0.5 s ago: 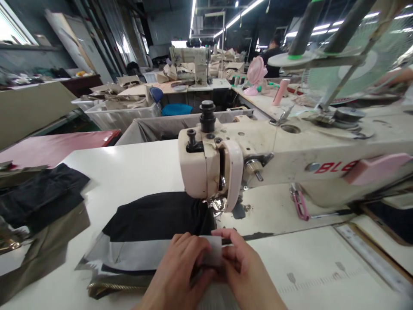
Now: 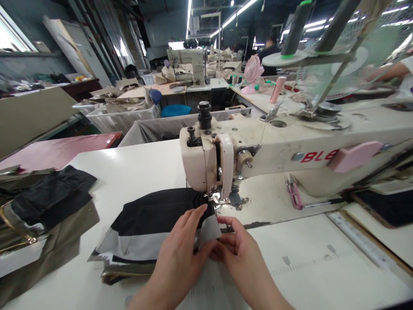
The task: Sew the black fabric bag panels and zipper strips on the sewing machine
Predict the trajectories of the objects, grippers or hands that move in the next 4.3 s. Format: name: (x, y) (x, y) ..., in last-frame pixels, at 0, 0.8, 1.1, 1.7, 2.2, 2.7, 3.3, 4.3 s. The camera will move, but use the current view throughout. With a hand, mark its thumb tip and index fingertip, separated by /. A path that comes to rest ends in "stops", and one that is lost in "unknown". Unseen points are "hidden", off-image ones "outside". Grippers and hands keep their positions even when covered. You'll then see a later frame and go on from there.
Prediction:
left hand: (206, 236)/(207, 210) (204, 244)/(214, 241) (211, 250)/(217, 245) (198, 250)/(199, 228) (202, 245)/(209, 228) (210, 232)/(213, 241) (198, 259)/(210, 246) (199, 244)/(209, 220)
right hand: (213, 242)/(217, 223) (211, 241)/(218, 222) (211, 242)/(216, 223) (217, 243)/(209, 242) (218, 247)/(211, 246) (220, 246)/(211, 246) (217, 247)/(213, 248) (219, 247)/(219, 253)

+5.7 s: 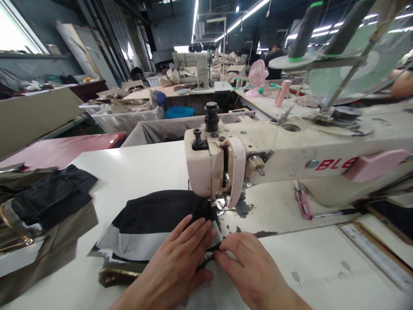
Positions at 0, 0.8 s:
black fabric bag panel with grey strip and zipper: (159, 232) (156, 216)
left hand: (209, 272)/(219, 235) (208, 242)/(219, 218)
right hand: (224, 257)/(218, 258) (220, 229)/(212, 234)

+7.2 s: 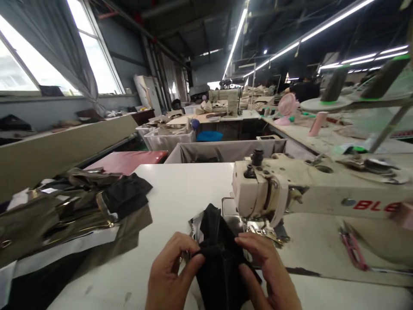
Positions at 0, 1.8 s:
black fabric bag panel with grey strip and zipper: (218, 254) (231, 264)
left hand: (204, 252)/(198, 260) (212, 269)/(205, 281)
right hand: (245, 261)/(241, 243) (251, 287)/(246, 268)

